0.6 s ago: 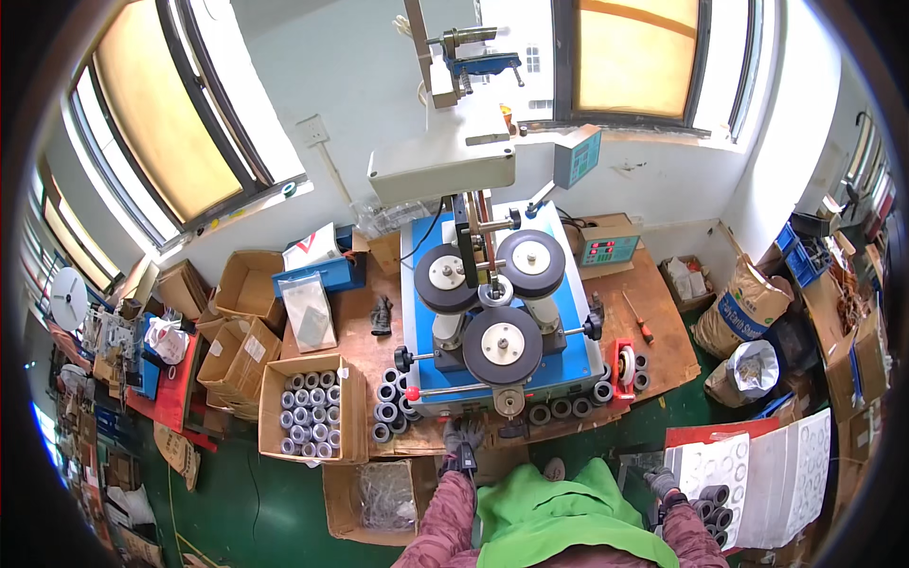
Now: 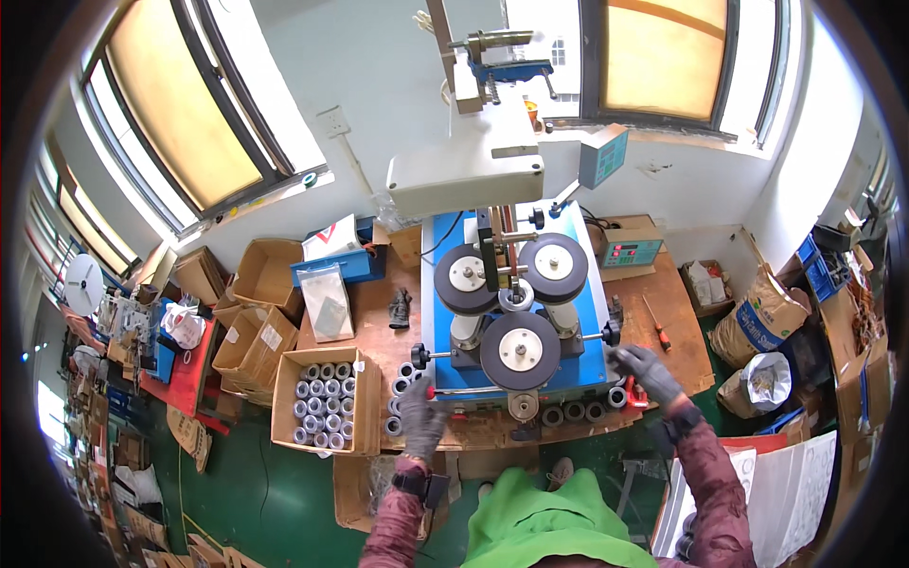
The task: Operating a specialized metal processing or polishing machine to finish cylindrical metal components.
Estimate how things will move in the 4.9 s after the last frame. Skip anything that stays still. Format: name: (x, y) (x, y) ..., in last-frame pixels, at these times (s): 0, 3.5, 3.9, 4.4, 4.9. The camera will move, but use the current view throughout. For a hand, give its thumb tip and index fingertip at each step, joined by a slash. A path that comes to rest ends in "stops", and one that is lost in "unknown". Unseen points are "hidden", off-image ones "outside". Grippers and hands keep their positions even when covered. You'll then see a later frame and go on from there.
dark gray ring core: hidden (700, 551) (690, 554) (694, 537) (540, 365)
left hand: (443, 399)/(425, 384) (420, 436)/(420, 437) (415, 438)/(416, 439) (414, 457)/(415, 460) (400, 446)/(404, 445)
right hand: (623, 356)/(611, 355) (698, 545)/(708, 548) (688, 542)/(695, 562) (691, 523)/(704, 530) (542, 388)/(546, 353)

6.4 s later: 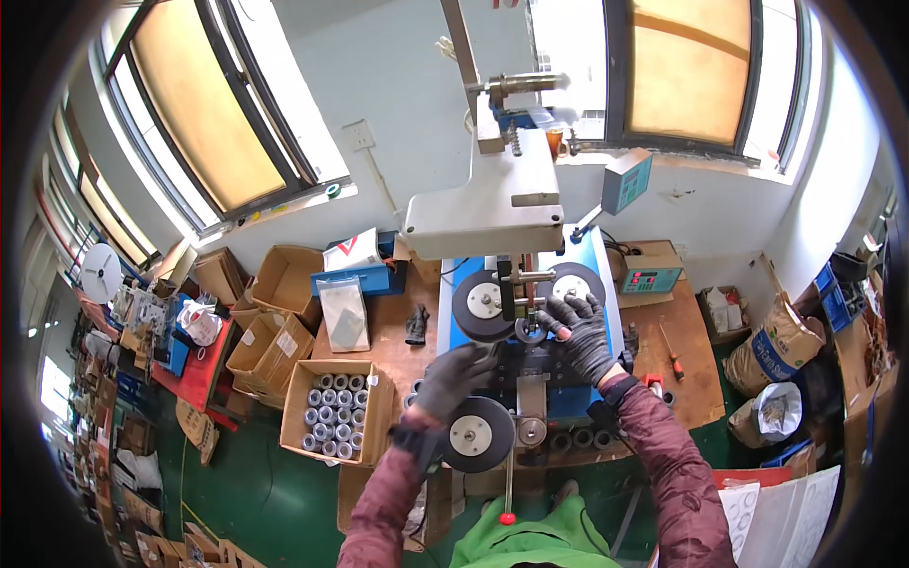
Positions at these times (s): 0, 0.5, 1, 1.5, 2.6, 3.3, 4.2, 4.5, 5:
black roller on swing arm with red-knob lever: (473, 435) (480, 411) (535, 381) stops
left hand: (465, 356)/(476, 351) (473, 480)/(486, 495) (455, 402)/(455, 405) (447, 395)/(448, 389) (420, 402)/(415, 389) (529, 413)/(530, 406) (514, 337)/(512, 331) (513, 335)/(510, 329) (569, 424)/(563, 409)
right hand: (554, 343)/(542, 316) (554, 341)/(541, 315) (556, 341)/(549, 312) (674, 399)/(675, 389) (550, 257)/(556, 249) (544, 444)/(546, 434) (579, 373)/(575, 369) (536, 316)/(529, 309) (537, 297)/(536, 290)

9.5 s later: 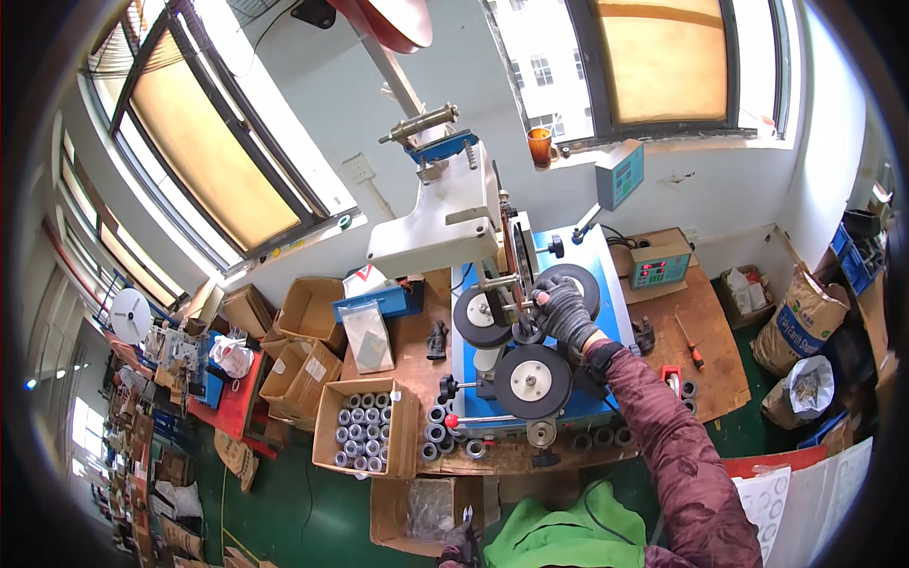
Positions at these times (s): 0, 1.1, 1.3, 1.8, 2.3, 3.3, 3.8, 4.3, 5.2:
silver tape-wrapped ring core: (474, 449) (474, 449) (477, 448) (476, 498) (411, 562) (325, 553) (334, 537) (329, 559) (366, 559)
small black scissors: hidden (574, 514) (574, 542) (547, 498) (456, 566) (348, 527) (351, 521) (413, 497) (425, 533)
left hand: (467, 520)/(472, 522) (488, 483)/(485, 473) (489, 463)/(491, 451) (480, 498)/(489, 489) (430, 560)/(415, 540) (330, 554)/(329, 535) (340, 536)/(344, 529) (330, 554)/(337, 553) (365, 561)/(371, 557)
right hand: (536, 313)/(536, 299) (571, 504)/(570, 500) (574, 529)/(575, 527) (536, 500)/(543, 503) outside (339, 531)/(340, 538) (339, 521)/(342, 526) (406, 487)/(410, 495) (418, 531)/(427, 540)

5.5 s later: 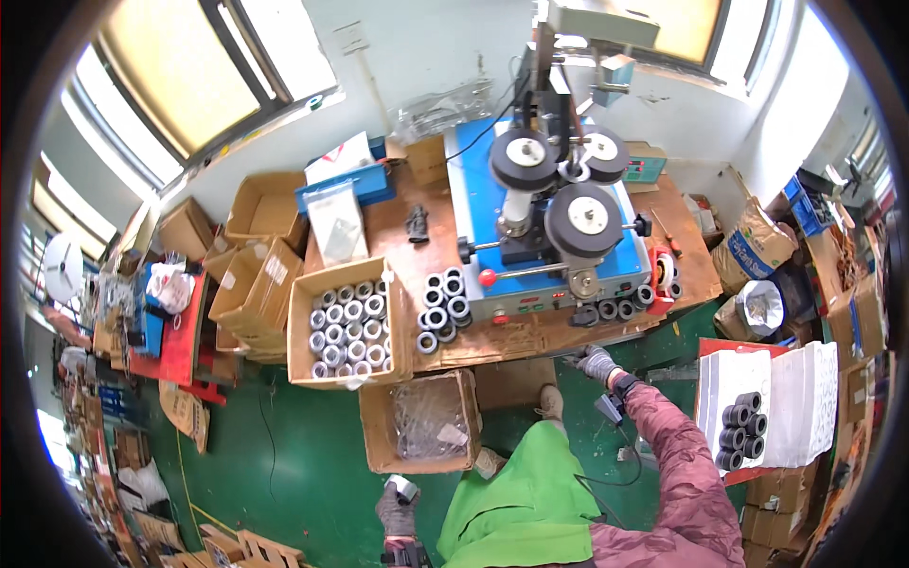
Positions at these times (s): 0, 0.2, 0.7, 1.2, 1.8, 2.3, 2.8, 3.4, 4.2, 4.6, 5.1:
silver tape-wrapped ring core: (402, 490) (413, 487) (509, 410) (561, 364) (553, 372) (554, 376) (552, 385) (553, 371) (568, 370) (603, 361) (610, 338)
small black scissors: (571, 356) (539, 360) hidden hidden hidden hidden hidden hidden hidden hidden hidden
left hand: (390, 484)/(394, 480) (402, 480)/(406, 476) (507, 411)/(499, 406) (558, 358)/(554, 360) (550, 369)/(547, 369) (552, 371)/(550, 370) (551, 380)/(544, 380) (558, 371)/(554, 364) (569, 373)/(569, 367) (611, 371)/(589, 352) (595, 346)/(587, 339)
right hand: (565, 362)/(572, 366) (543, 360)/(542, 362) (587, 346)/(586, 337) (652, 307)/(663, 304) (658, 311)/(658, 314) (641, 329)/(642, 338) (653, 323)/(650, 330) (628, 341)/(627, 343) (599, 364)/(596, 343) (589, 364)/(583, 337) (599, 339)/(605, 322)

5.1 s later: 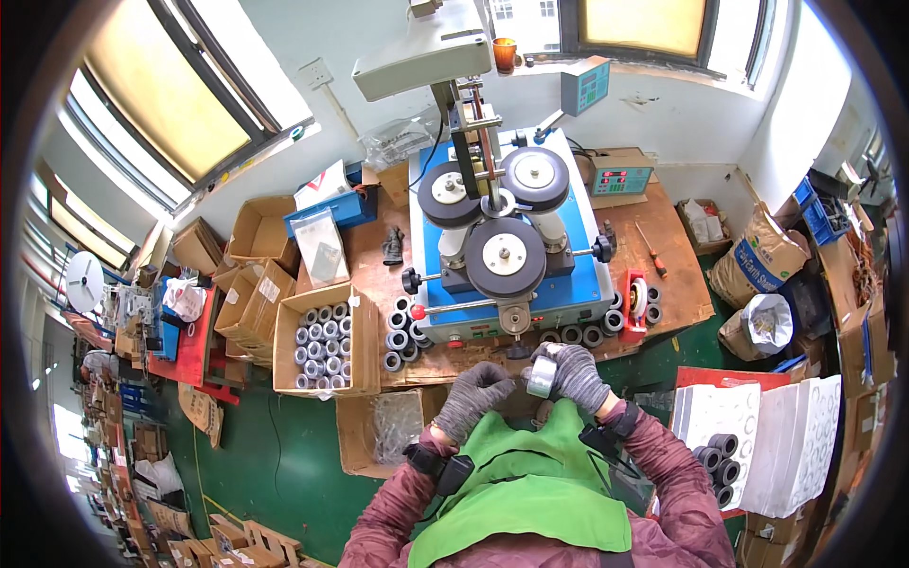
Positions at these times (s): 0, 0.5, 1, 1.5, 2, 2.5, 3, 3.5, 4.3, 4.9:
silver tape-wrapped ring core: (541, 376) (552, 383) (552, 389) (544, 375) (546, 371) (543, 379) (522, 377) (517, 391) (514, 392) (539, 386)
left hand: (511, 387)/(507, 378) (533, 387)/(533, 378) (527, 395)/(520, 385) (531, 408)/(531, 381) (552, 395)/(541, 359) (550, 396)/(539, 381) (531, 388)/(521, 381) (520, 401)/(511, 398) (520, 402)/(511, 396) (537, 400)/(534, 377)
right hand: (528, 377)/(539, 359) (540, 394)/(536, 373) (549, 396)/(536, 380) (546, 377)/(547, 362) (550, 379)/(541, 366) (557, 385)/(548, 362) (590, 374)/(587, 367) (630, 335)/(641, 332) (624, 353)/(637, 347) (568, 382)/(564, 366)

